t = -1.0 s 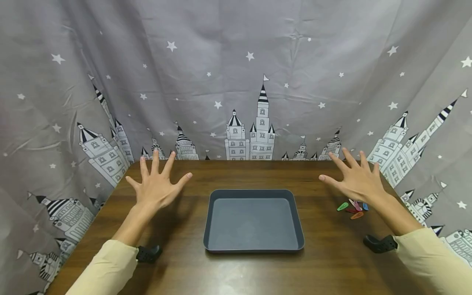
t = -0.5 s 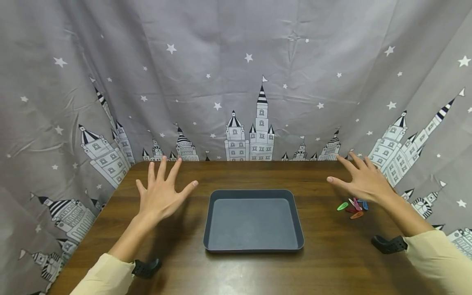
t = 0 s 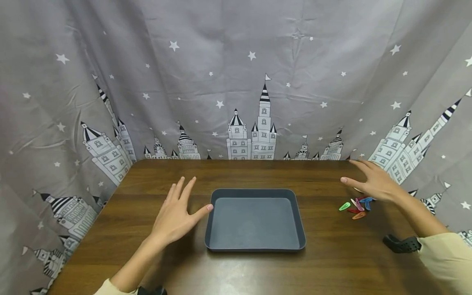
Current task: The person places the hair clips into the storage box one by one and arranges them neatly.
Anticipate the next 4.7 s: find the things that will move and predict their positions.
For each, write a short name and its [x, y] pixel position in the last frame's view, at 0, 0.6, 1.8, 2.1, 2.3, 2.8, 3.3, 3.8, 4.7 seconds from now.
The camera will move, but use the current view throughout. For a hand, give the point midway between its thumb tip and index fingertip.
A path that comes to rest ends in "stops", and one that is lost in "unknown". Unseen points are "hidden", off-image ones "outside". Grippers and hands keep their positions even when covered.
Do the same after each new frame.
pink hair clip: hidden [371, 195] [371, 195] [371, 195] [369, 193] [370, 194] [371, 194] [367, 191] [351, 189]
left hand: [195, 190] [201, 221] [205, 232] stops
right hand: [336, 169] [349, 177] [364, 191] [362, 193] [361, 193] [361, 195] [361, 194] [357, 192] [343, 189]

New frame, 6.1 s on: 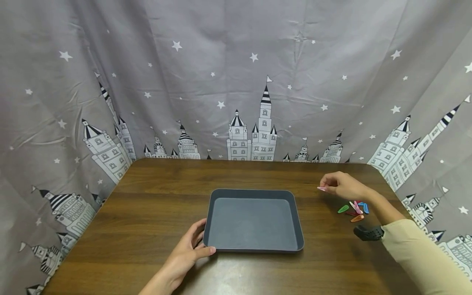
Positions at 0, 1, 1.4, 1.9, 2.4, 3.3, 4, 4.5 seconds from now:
pink hair clip: [322, 189] [298, 190] [288, 190] [277, 190] [267, 189] [245, 198] [229, 205] [220, 211]
right hand: [313, 189] [289, 191] [279, 191] [268, 190] [259, 189] [236, 197] [221, 203] [211, 207]

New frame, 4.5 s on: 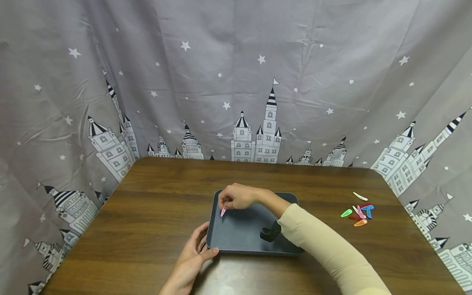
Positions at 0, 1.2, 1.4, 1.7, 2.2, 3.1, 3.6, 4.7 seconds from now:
pink hair clip: [223, 211] [219, 220] stops
right hand: [215, 208] [209, 217] [209, 217] [209, 217] [210, 217] [215, 211] [219, 210] [231, 207]

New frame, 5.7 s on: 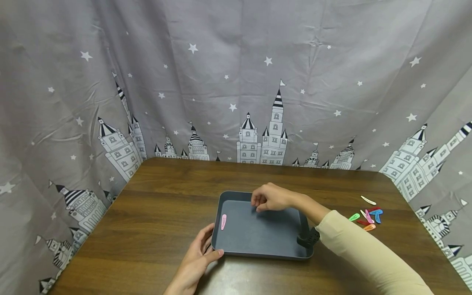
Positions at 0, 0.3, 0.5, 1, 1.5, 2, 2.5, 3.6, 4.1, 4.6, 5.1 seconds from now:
right hand: [246, 208] [249, 208] [251, 207] [256, 206] [262, 206] [270, 205] [277, 203] [301, 194] [316, 192] [333, 193] [341, 196]

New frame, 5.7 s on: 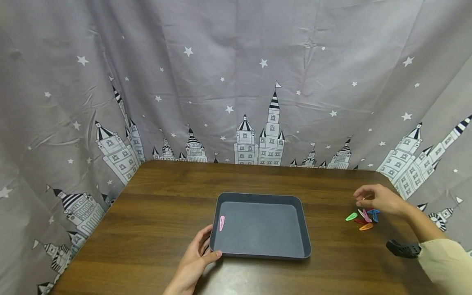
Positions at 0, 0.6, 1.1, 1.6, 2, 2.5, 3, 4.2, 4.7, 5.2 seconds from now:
blue hair clip: [375, 216] [375, 216] [375, 216] [375, 216] [374, 216] [373, 211] [370, 210] [369, 206] [362, 202] [353, 200]
right hand: [345, 200] [354, 206] [359, 209] [367, 214] [364, 214] [365, 213] [363, 213] [360, 208] [352, 204] [344, 202]

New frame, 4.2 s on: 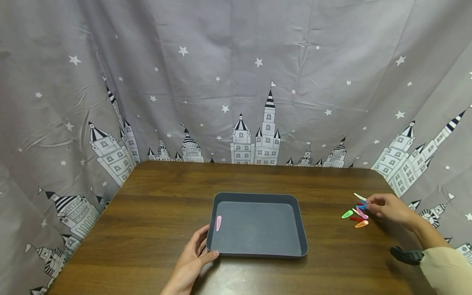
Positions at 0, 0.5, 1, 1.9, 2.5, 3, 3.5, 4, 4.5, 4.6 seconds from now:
blue hair clip: [364, 204] [357, 200] [348, 198] [331, 198] [320, 199] [309, 200] [297, 201] [285, 200] [272, 203] [268, 203]
right hand: [356, 206] [348, 202] [340, 200] [322, 198] [312, 198] [302, 200] [290, 200] [277, 199] [264, 202] [262, 202]

